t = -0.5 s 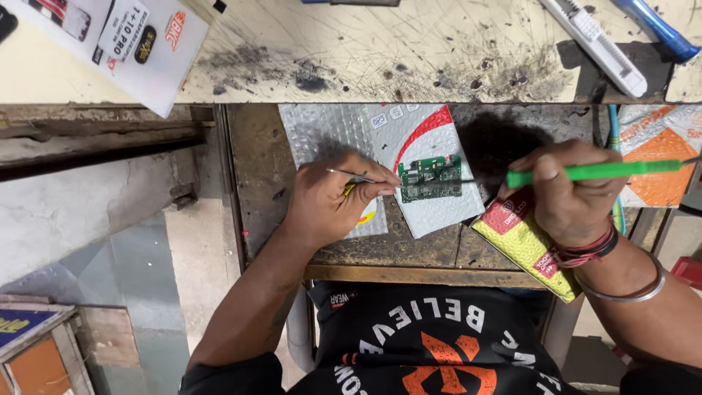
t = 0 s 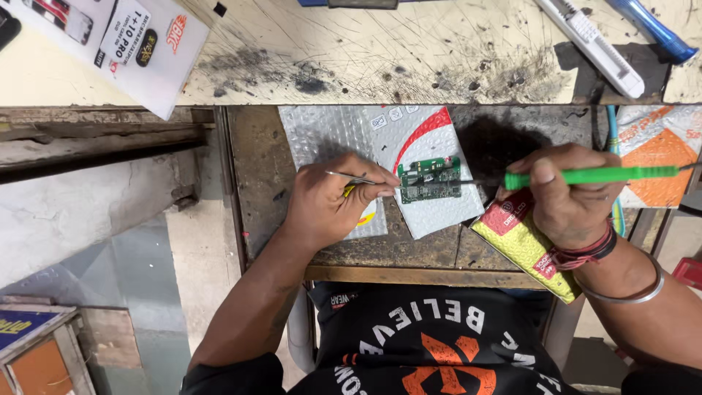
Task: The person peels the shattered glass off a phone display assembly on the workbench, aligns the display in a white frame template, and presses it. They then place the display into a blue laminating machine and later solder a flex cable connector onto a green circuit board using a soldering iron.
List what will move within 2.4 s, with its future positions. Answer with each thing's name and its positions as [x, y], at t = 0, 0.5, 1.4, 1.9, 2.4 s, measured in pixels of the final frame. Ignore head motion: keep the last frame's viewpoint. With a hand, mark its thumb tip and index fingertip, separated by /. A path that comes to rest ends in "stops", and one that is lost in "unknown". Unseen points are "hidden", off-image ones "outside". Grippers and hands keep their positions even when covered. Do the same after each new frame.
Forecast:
green soldering iron: [570, 177] [568, 175] [562, 168] [559, 171] [548, 168]
right hand: [549, 157]/[532, 177] [545, 159]/[528, 174] [534, 159]/[519, 177] [534, 157]/[522, 174] [527, 153]/[512, 165]

